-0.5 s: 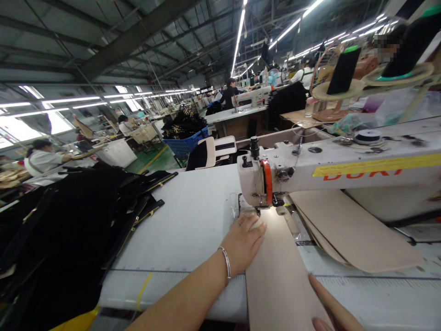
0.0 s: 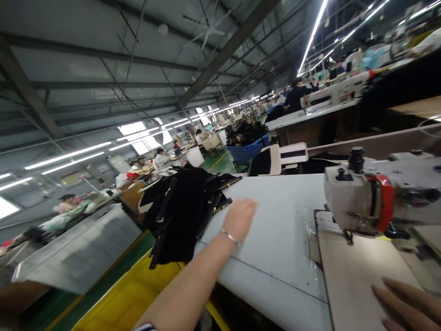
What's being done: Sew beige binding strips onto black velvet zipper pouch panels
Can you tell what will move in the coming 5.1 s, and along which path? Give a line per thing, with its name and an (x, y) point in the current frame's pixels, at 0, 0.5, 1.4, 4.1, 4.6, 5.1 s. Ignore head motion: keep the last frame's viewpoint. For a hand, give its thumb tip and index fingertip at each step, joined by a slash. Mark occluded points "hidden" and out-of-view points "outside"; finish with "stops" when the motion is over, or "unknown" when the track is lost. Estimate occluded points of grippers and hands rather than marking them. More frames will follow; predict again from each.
beige binding strip: (381, 316) (370, 299) outside outside (409, 308) (394, 277)
black velvet zipper panel: (189, 211) (224, 200) (268, 263) (326, 296) (317, 260) (313, 237)
left hand: (253, 215)/(259, 206) (235, 222)/(243, 215) (276, 201)/(280, 203) outside/(395, 307) outside/(390, 324) (366, 316)/(384, 319)

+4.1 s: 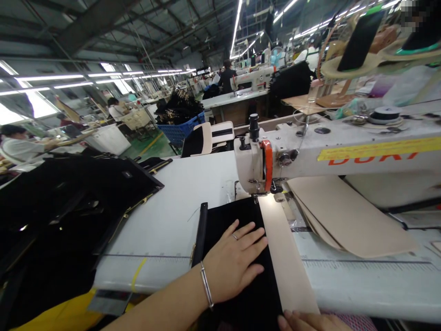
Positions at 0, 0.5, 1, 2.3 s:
beige binding strip: (284, 257) (270, 223) (263, 205) (259, 192)
black velvet zipper panel: (234, 257) (226, 218) (225, 198) (226, 170)
left hand: (265, 271)/(272, 242) (263, 274)/(270, 256) (258, 258)/(267, 253) (250, 204)/(255, 203)

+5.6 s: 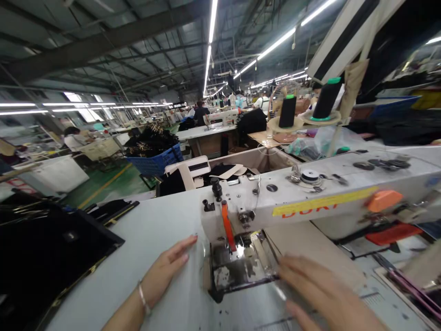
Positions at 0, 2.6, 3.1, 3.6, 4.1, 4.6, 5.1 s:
beige binding strip: (317, 250) (245, 293) (247, 301) (251, 310) (254, 321) outside outside
black velvet zipper panel: (76, 244) (76, 244) (70, 242) (75, 247) (197, 324) outside outside
left hand: (192, 251)/(198, 237) (174, 275)/(182, 256) (73, 284)/(83, 260) (25, 254)/(15, 225) (210, 266)/(211, 248) (222, 264)/(227, 256) (226, 254)/(227, 252)

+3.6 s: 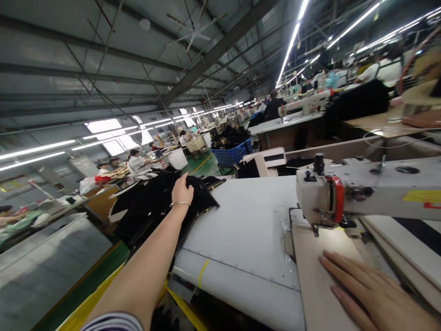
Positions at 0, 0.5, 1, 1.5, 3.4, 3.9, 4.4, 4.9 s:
beige binding strip: (340, 298) (345, 309) (370, 330) (368, 325) (371, 313) (357, 280) (347, 259) (339, 243)
black velvet zipper panel: (196, 196) (270, 282) (286, 303) (294, 309) (291, 292) (284, 261) (283, 239) (281, 222)
left hand: (191, 187)/(188, 172) (294, 236)/(294, 224) (307, 239)/(312, 236) (310, 235)/(312, 235) outside/(356, 302) (342, 325)/(351, 304) (331, 305)/(344, 304) (322, 268)/(331, 267)

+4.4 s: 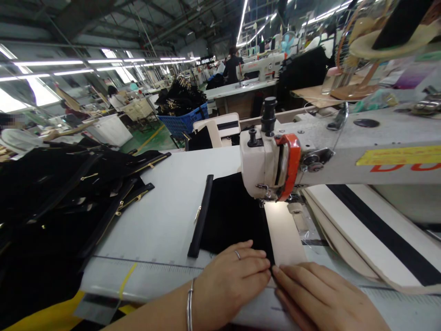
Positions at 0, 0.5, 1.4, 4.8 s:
beige binding strip: (284, 230) (279, 214) (273, 205) (219, 128)
black velvet zipper panel: (231, 213) (230, 197) (229, 177) (198, 139)
left hand: (266, 286)/(277, 279) (261, 245)/(269, 240) (255, 211)/(261, 210) (221, 227)/(232, 211)

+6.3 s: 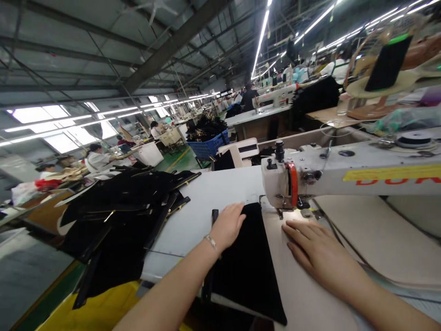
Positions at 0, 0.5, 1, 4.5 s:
beige binding strip: (300, 271) (317, 288) (319, 285) (302, 235)
black velvet zipper panel: (245, 262) (263, 276) (267, 268) (256, 217)
left hand: (243, 218)/(245, 209) (273, 224)/(275, 222) (277, 219)/(278, 218) (288, 273)/(295, 271)
right hand: (291, 246)/(283, 228) (293, 244)/(284, 226) (289, 245)/(284, 223) (320, 290)/(301, 272)

